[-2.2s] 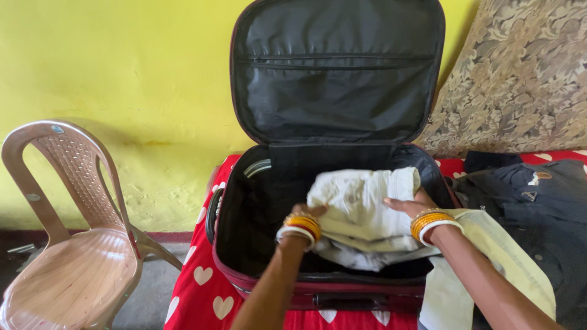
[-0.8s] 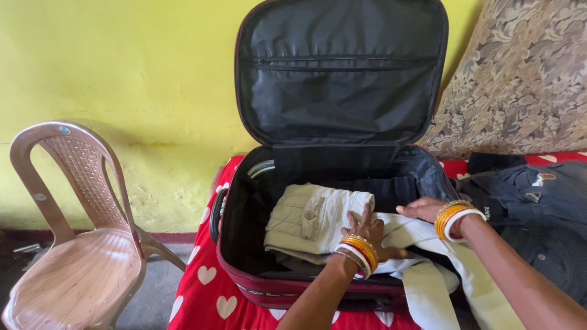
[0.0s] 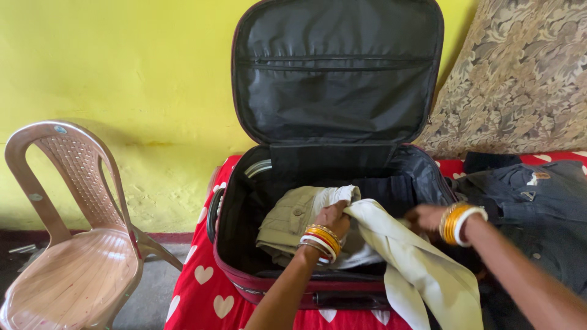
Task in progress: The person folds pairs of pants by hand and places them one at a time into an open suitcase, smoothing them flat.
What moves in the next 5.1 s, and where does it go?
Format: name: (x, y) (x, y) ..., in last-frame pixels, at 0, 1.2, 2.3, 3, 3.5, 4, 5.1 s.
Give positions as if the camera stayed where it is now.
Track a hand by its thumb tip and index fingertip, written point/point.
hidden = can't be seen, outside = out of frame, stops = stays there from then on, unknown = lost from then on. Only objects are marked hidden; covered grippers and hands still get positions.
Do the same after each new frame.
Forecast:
light beige pants: (358, 231) (371, 213) (367, 224) (366, 230) (376, 222) (378, 223) (385, 220)
left hand: (345, 214)/(349, 203) (316, 211)/(316, 207) (338, 213)/(335, 209) (327, 210)/(330, 210) (352, 217)/(341, 214) (367, 252)/(346, 221) (349, 244)/(344, 225)
right hand: (413, 234)/(399, 230) (394, 167)/(402, 157) (427, 154)/(445, 155) (436, 207)/(444, 202) (444, 216)/(436, 203) (488, 163)/(479, 137) (512, 173)/(533, 176)

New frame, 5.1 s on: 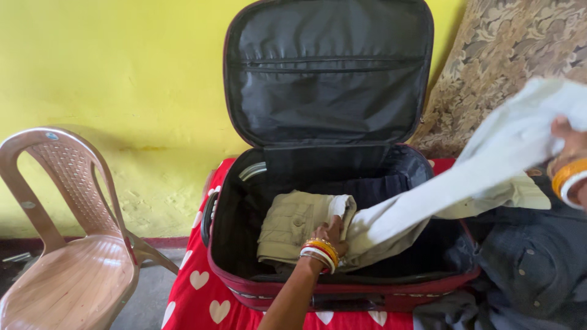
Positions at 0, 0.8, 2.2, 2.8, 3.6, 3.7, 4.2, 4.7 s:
light beige pants: (381, 220) (376, 223) (389, 230) (398, 231) (390, 231) (394, 231) (388, 225) (397, 229)
left hand: (345, 245)/(340, 226) (358, 262)/(338, 215) (357, 262)/(345, 234) (346, 248)/(340, 228) (337, 228)/(332, 215) (338, 227)/(332, 213) (355, 248)/(345, 214) (364, 244)/(347, 212)
right hand: (505, 170)/(526, 172) (510, 185)/(521, 182) (549, 170)/(547, 165) (464, 189)/(462, 175) (392, 215)/(382, 199) (379, 217)/(371, 210) (367, 221)/(366, 200) (374, 236)/(378, 212)

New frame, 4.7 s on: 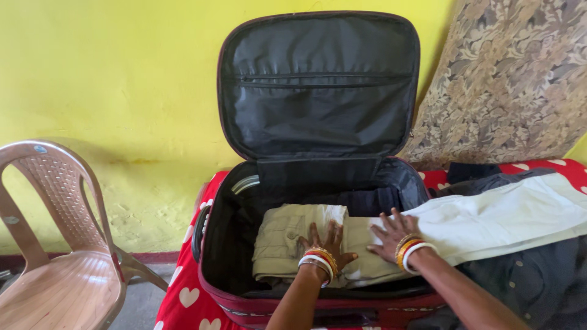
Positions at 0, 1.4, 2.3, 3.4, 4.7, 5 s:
light beige pants: (390, 240) (404, 232) (393, 232) (363, 239) (353, 239) (352, 237)
left hand: (357, 255)/(341, 224) (445, 248)/(422, 216) (477, 253)/(457, 219) (376, 190)/(410, 202) (381, 216)/(368, 230) (376, 220)/(353, 212)
right hand: (368, 247)/(371, 224) (508, 215)/(517, 196) (564, 207)/outside (437, 196)/(439, 184) (460, 233)/(456, 201) (471, 234)/(456, 196)

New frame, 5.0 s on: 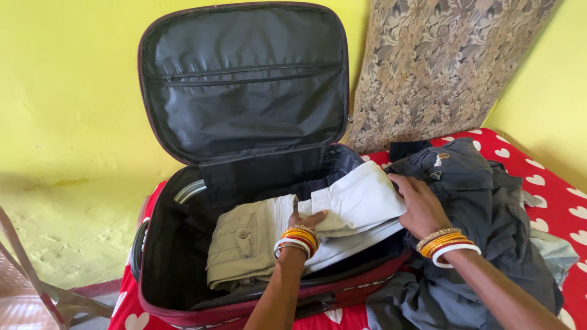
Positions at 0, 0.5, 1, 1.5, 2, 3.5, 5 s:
light beige pants: (303, 231) (302, 237) (299, 237) (297, 238) (301, 238) (300, 239) (285, 239)
left hand: (324, 211)/(303, 206) (325, 238)/(303, 212) (333, 244)/(312, 215) (324, 260)/(320, 215) (311, 276)/(301, 214) (277, 213)/(280, 211) (239, 194)/(244, 188)
right hand: (406, 212)/(390, 179) (398, 235)/(376, 199) (359, 237)/(354, 216) (355, 231)/(351, 216) (365, 219)/(373, 181) (373, 224)/(388, 202) (329, 190)/(336, 162)

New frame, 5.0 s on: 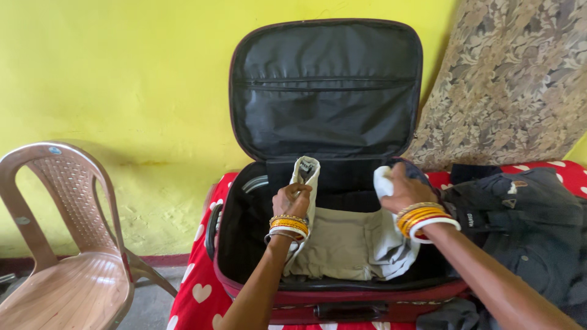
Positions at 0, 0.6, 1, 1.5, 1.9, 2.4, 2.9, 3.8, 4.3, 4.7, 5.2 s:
light beige pants: (341, 238) (321, 231) (313, 236) (314, 230) (315, 229) (318, 232) (322, 234) (322, 238) stops
left hand: (304, 191)/(309, 186) (278, 189)/(283, 186) (273, 193)/(278, 190) (284, 197)/(289, 192) (294, 208)/(301, 203) (329, 232)/(325, 197) (354, 263)/(349, 228) (329, 247)/(314, 221) (326, 235)/(310, 214) (324, 240)/(308, 219) (324, 241)/(316, 218)
right hand: (389, 199)/(399, 174) (303, 221)/(315, 195) (296, 236)/(299, 223) (295, 255)/(299, 228) (297, 255)/(303, 231) (335, 247)/(334, 227) (353, 198)/(357, 186) (326, 242)/(327, 217) (334, 234)/(337, 213) (332, 233)/(337, 212) (324, 242)/(322, 222)

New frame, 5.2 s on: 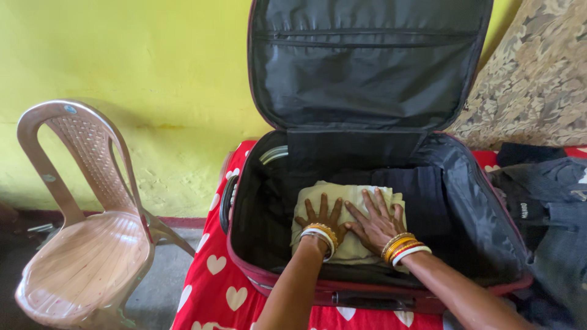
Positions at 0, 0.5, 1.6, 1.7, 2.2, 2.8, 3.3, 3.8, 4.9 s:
light beige pants: (349, 223) (348, 221) (351, 221) (351, 222) (333, 198) (309, 190) (308, 190) (306, 191) (305, 194)
left hand: (348, 225)/(340, 198) (348, 222)/(337, 198) (323, 204)/(290, 204) (323, 203)/(291, 205) (305, 186)/(273, 193) (285, 178)/(258, 184) (301, 184)/(294, 157) (320, 205)/(312, 175) (319, 209)/(299, 176)
right hand: (348, 227)/(347, 203) (356, 219)/(357, 197) (369, 212)/(413, 206) (370, 213)/(401, 216) (354, 195)/(367, 203) (329, 179)/(353, 177) (329, 181)/(357, 180) (313, 186)/(318, 158) (318, 199)/(325, 174)

